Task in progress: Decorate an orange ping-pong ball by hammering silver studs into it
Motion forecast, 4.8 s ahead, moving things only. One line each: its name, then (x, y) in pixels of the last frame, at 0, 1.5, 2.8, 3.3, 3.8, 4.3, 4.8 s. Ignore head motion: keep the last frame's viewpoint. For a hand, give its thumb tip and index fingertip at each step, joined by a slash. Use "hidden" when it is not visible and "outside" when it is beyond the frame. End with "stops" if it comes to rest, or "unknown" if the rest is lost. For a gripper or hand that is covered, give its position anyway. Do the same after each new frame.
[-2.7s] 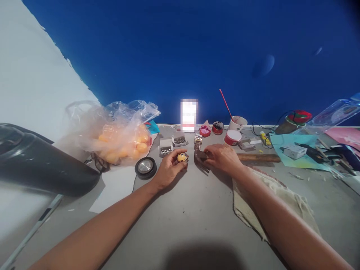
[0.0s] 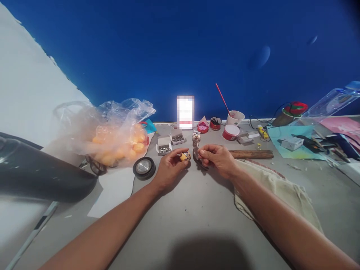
orange ping-pong ball with silver studs: (184, 157) (187, 162) (189, 162) (188, 160) (188, 162) stops
left hand: (190, 163)/(188, 151) (193, 167)/(190, 159) (195, 170)/(191, 163) (193, 166)/(187, 157) (194, 167)/(188, 158) (190, 166)/(188, 159) (192, 167)/(190, 162)
right hand: (198, 152)/(198, 154) (192, 164)/(194, 164) (194, 158)/(196, 160) (193, 159)/(195, 161) (193, 164)/(192, 165) stops

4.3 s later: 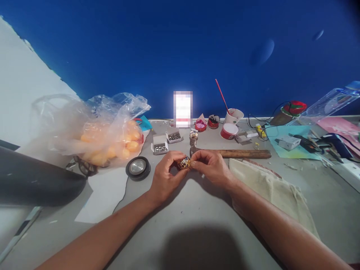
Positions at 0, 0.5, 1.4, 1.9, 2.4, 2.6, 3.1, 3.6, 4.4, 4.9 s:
orange ping-pong ball with silver studs: (185, 163) (185, 164) (183, 163) (185, 165) (184, 162) (185, 163) (186, 164) (186, 161) (180, 155) (177, 156)
left hand: (187, 167)/(186, 160) (190, 168)/(187, 163) (189, 165)/(188, 156) (189, 167)/(191, 154) (182, 157)/(188, 152) (185, 158)/(188, 153) (187, 160)/(189, 154) (182, 157)/(187, 150) (180, 153)/(182, 148) (185, 161)/(178, 152)
right hand: (191, 164)/(192, 166) (192, 164)/(192, 167) (189, 170)/(183, 161) (189, 169)/(186, 165) (187, 168)/(182, 159) (187, 168)/(182, 160) (186, 166)/(185, 164) (185, 169)/(183, 159) (205, 158)/(201, 150) (201, 152)/(205, 150)

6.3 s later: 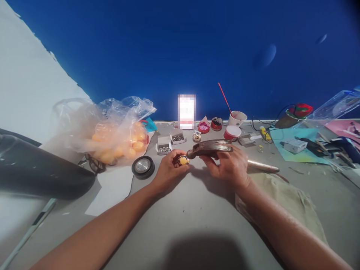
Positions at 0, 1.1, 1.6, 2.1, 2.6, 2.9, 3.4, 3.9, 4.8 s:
claw hammer with wooden handle: (227, 159) (228, 158) (227, 159) (228, 159) (233, 155) (243, 158) (236, 160) (236, 158) (235, 157)
left hand: (192, 167)/(188, 157) (192, 168)/(186, 155) (193, 168)/(191, 154) (193, 170)/(191, 152) (190, 167)/(189, 155) (189, 161)/(185, 148) (184, 154)/(186, 154) (179, 153)/(185, 147) (182, 154)/(186, 149)
right hand: (201, 155)/(207, 151) (201, 156)/(206, 151) (201, 154)/(207, 152) (201, 154)/(206, 152) (204, 150)/(210, 146) (211, 149)/(212, 151) (205, 160)/(206, 156) stops

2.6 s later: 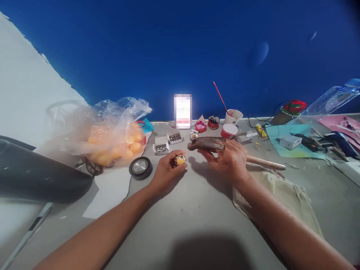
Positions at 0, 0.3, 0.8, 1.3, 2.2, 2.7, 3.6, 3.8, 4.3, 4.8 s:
orange ping-pong ball with silver studs: (180, 160) (180, 155) (181, 156) (180, 155) (179, 156) (181, 157) (183, 159) (183, 160) (184, 164) (186, 169)
claw hammer with wooden handle: (228, 153) (239, 156) (233, 158) (233, 156) stops
left hand: (188, 166)/(186, 154) (186, 160)/(182, 147) (181, 154)/(183, 154) (176, 153)/(182, 147) (179, 154)/(183, 149) (179, 153)/(186, 152) (188, 163)/(188, 154) (190, 165)/(189, 157) (189, 172)/(189, 161) (193, 177)/(191, 168)
right hand: (201, 149)/(206, 145) (208, 148)/(209, 149) (203, 159)/(203, 155) (201, 157)/(202, 153) (201, 157)/(201, 154) (202, 157)/(201, 154) (201, 157)/(201, 154) (201, 157)/(201, 154) (201, 154)/(200, 149) (165, 144)/(162, 145)

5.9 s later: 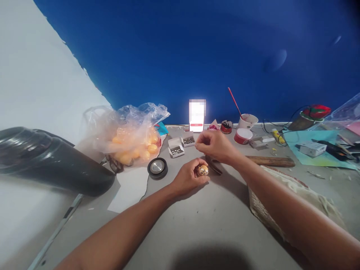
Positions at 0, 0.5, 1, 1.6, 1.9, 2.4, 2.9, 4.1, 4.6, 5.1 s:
orange ping-pong ball with silver studs: (202, 170) (196, 160) (198, 156) (200, 160) (201, 161) (202, 162) stops
left hand: (209, 179)/(208, 168) (204, 167)/(201, 156) (201, 160)/(198, 151) (204, 164)/(202, 154) (207, 166)/(202, 155) (208, 168)/(202, 157) (208, 170)/(202, 159) (207, 169)/(201, 159) (210, 170)/(203, 160) (208, 166)/(204, 160)
right hand: (198, 147)/(198, 148) (212, 153)/(212, 156) (212, 155)/(212, 157) (210, 160)/(210, 161) (208, 163)/(208, 164) (207, 164)/(207, 165) (207, 164)/(206, 165) (208, 165)/(208, 167) (207, 165)/(210, 166) (208, 165)/(210, 165)

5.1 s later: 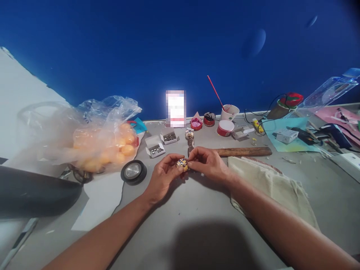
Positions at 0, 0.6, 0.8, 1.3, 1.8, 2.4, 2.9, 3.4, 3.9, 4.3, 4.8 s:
orange ping-pong ball with silver studs: (182, 165) (181, 169) (181, 167) (175, 160) (175, 162) (175, 162) (175, 164) (176, 161) (177, 163) (177, 162) (176, 158)
claw hammer with wooden handle: (227, 151) (227, 151) (227, 151) (228, 152) (223, 157) (219, 159) (223, 160) (220, 158) (221, 158) (219, 158) (237, 148)
left hand: (186, 167)/(184, 159) (185, 167)/(182, 157) (188, 170)/(183, 157) (182, 165)/(178, 154) (181, 167)/(179, 159) (182, 168)/(181, 159) (183, 169)/(182, 161) (183, 168)/(181, 158) (184, 169)/(182, 161) (184, 169)/(181, 161) (180, 163)/(179, 151)
right hand: (187, 165)/(190, 164) (184, 173)/(178, 167) (184, 171)/(181, 165) (202, 157)/(202, 153) (197, 156)/(200, 152) (194, 159)/(197, 152) (193, 162)/(197, 157) (193, 159)/(200, 155) (192, 161)/(198, 156) (192, 161)/(196, 155) (205, 153)/(204, 150)

